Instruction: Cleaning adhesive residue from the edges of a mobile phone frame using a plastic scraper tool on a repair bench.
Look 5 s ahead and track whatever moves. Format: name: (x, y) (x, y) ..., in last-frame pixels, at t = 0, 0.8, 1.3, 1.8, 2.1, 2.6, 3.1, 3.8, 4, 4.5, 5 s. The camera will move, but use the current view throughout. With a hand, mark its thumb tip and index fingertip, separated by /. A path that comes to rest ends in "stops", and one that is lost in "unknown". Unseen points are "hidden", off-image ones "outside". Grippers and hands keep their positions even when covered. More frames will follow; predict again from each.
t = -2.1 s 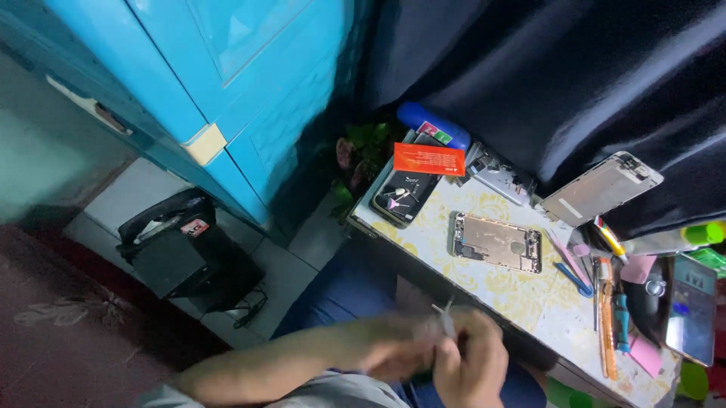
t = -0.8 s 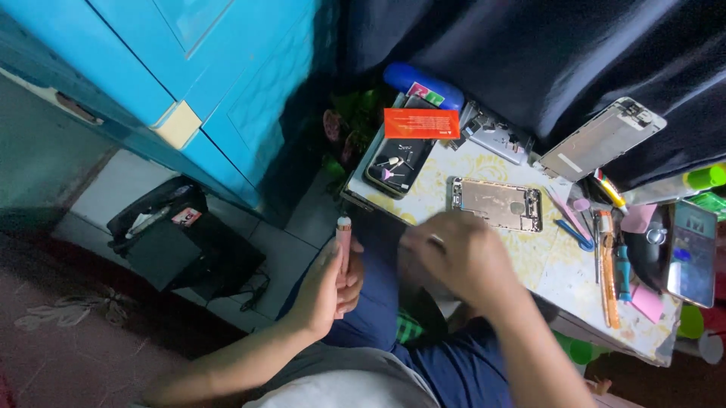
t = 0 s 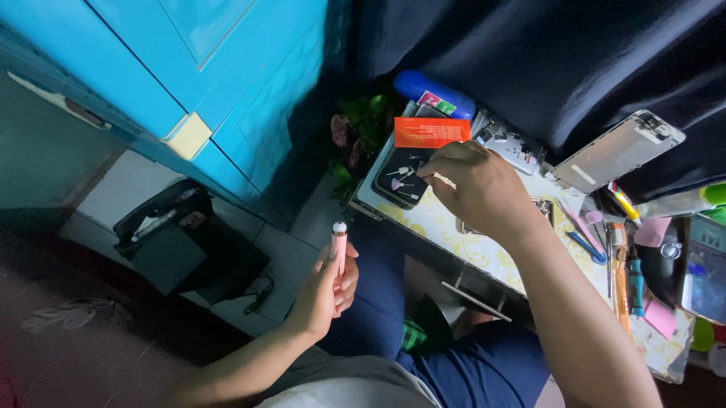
pink pen-shaped rotary tool: (338, 254) (350, 259) (373, 277) (435, 264) (391, 241) (378, 229) (386, 227) (440, 241) (489, 267) (527, 281) (540, 264)
left hand: (339, 251)/(357, 263) (351, 262)/(367, 274) (377, 272)/(391, 290) (439, 262)/(449, 268) (392, 238)/(409, 246) (379, 229)/(399, 234) (388, 230)/(405, 234) (441, 244)/(459, 235) (480, 274)/(499, 251) (531, 289)/(542, 266) (546, 268)/(552, 250)
right hand: (434, 181)/(422, 175) (420, 189)/(426, 188) (497, 239)/(494, 238) (478, 220)/(471, 215) (429, 185)/(423, 172) (437, 176)/(434, 174) (444, 179)/(436, 172) (504, 220)/(486, 196) (520, 253)/(517, 239) (550, 266)/(551, 258) (565, 244)/(563, 244)

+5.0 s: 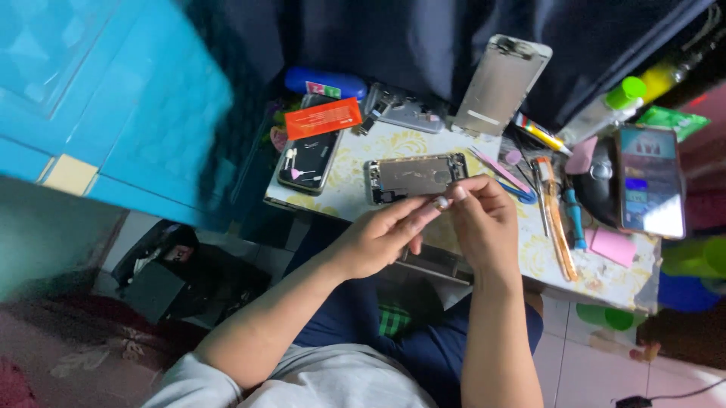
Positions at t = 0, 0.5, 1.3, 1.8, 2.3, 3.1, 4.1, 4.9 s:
pink pen-shaped rotary tool: (424, 214) (445, 204) (441, 198) (441, 198) (443, 196) (444, 194) (423, 198) (426, 208)
left hand: (423, 216)/(439, 198) (442, 204)/(454, 208) (436, 196)/(451, 201) (436, 196)/(451, 203) (439, 195)/(453, 203) (442, 190)/(456, 199) (424, 204)/(428, 200) (426, 207)/(423, 216)
right hand: (455, 189)/(456, 189) (482, 178)/(475, 181) (478, 177)/(474, 186) (476, 178)/(474, 188) (476, 178)/(475, 188) (482, 175)/(475, 185) (457, 180)/(450, 196) (453, 185)/(455, 202)

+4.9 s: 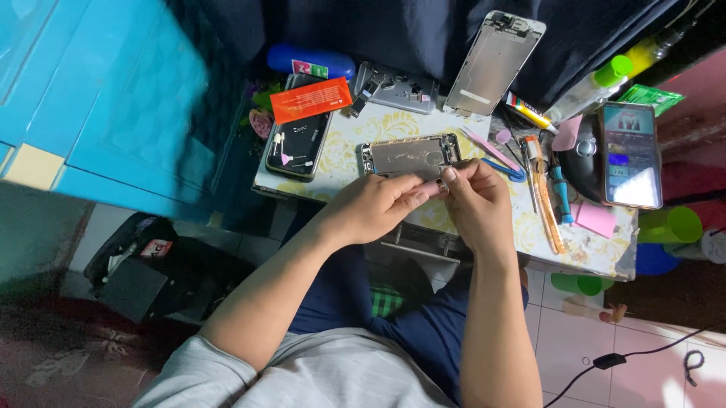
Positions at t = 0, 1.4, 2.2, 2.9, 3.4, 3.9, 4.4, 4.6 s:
pink pen-shaped rotary tool: (424, 190) (424, 274) (410, 267) (414, 271) (417, 267) (406, 407) (438, 202) (434, 199)
left hand: (427, 189)/(423, 199) (435, 285)/(429, 287) (413, 284)/(412, 281) (416, 277)/(409, 276) (417, 281)/(398, 274) (409, 400)/outside (421, 245)/(410, 209) (410, 219)/(392, 210)
right hand: (449, 167)/(451, 183) (441, 239)/(454, 272) (421, 234)/(444, 270) (431, 247)/(439, 281) (431, 240)/(435, 277) outside/(468, 394) (488, 175)/(477, 210) (476, 163)/(471, 211)

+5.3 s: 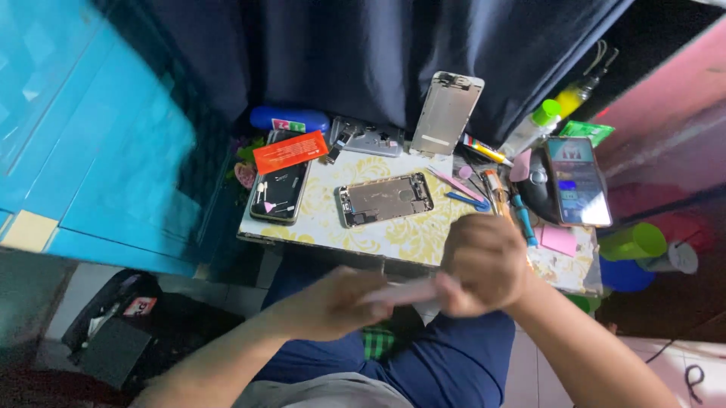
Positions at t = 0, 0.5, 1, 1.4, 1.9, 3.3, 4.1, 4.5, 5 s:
pink pen-shaped rotary tool: (406, 292) (406, 286) (395, 266) (391, 260) (392, 257) (407, 255) (339, 241) (365, 269) (387, 314)
left hand: (386, 308)/(372, 313) (365, 278)/(345, 315) (370, 289)/(358, 273) (371, 283)/(351, 286) (373, 278)/(352, 280) (377, 273)/(366, 289) (350, 270)/(356, 289) (372, 297)/(405, 307) (380, 339)/(374, 342)
right hand: (440, 270)/(459, 278) (448, 278)/(464, 276) (446, 231)/(462, 262) (437, 223)/(458, 260) (436, 219)/(450, 255) (447, 211)/(462, 252) (361, 323)/(357, 314) (363, 341)/(372, 328) (427, 279)/(418, 286)

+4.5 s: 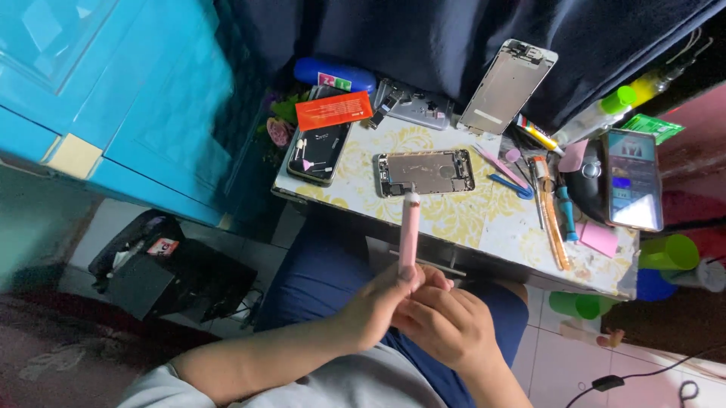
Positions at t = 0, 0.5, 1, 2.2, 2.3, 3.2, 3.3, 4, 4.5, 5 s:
pink pen-shaped rotary tool: (408, 243) (422, 290) (465, 265) (546, 235) (536, 223) (468, 211) stops
left hand: (416, 272)/(445, 286) (413, 313)/(403, 316) (425, 291)/(449, 282) (438, 214)/(442, 199) (413, 195)/(426, 162) (403, 195)/(403, 136) stops
right hand: (397, 313)/(407, 302) (470, 261)/(459, 267) (474, 267)/(467, 245) (563, 239)/(529, 203) (550, 206)/(529, 183) (457, 198)/(462, 191) stops

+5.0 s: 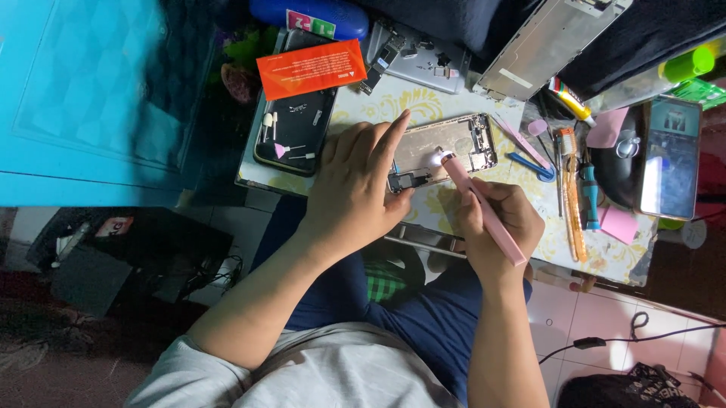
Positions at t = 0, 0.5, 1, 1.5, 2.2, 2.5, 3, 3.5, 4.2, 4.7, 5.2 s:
pink pen-shaped rotary tool: (482, 210) (483, 210) (483, 208) (564, 217) (493, 197) (492, 196) (492, 196) (493, 195) (496, 193) (560, 180) (554, 180)
left hand: (408, 188)/(411, 115) (408, 187)/(411, 114) (408, 186)/(410, 116) (417, 195)/(415, 130) (414, 197)/(404, 168) (410, 195)/(405, 168) (410, 195)/(404, 168) (410, 196)/(405, 169) (409, 194)/(405, 168) (424, 198)/(423, 160) (436, 190)/(438, 162)
right hand: (470, 193)/(477, 186) (469, 193)/(475, 186) (471, 194)/(478, 186) (524, 176)/(531, 172) (468, 173)/(465, 164) (471, 169)/(465, 163) (465, 169)/(461, 165) (463, 169)/(459, 168) (478, 165)/(470, 162) (561, 166)/(554, 153) (555, 170)/(553, 156)

